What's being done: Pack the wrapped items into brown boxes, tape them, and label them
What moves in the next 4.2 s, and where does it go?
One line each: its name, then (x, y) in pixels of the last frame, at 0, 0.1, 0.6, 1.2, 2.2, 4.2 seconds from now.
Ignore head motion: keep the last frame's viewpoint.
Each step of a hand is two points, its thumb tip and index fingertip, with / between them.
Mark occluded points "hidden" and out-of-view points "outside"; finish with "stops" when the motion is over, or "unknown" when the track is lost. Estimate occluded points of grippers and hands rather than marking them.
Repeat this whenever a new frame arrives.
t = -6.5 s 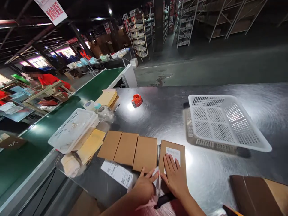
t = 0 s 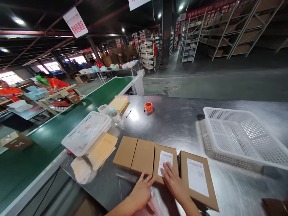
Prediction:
strip of shipping labels: (151, 201) (145, 193) (143, 195) (140, 214) (138, 191) (138, 191)
white shipping label: hidden hidden hidden (137, 202) (143, 154) (144, 158)
white shipping label: hidden hidden hidden hidden (138, 187) (130, 153)
left hand: (153, 201)/(154, 196) (152, 201)/(154, 196) (149, 207)/(153, 199) (142, 203)/(138, 180) (132, 201)/(134, 186) (118, 180)/(121, 173)
right hand: (165, 177)/(160, 171) (164, 180)/(160, 171) (156, 181)/(153, 167) (142, 199)/(140, 197) (138, 158)/(137, 149) (122, 155)/(123, 145)

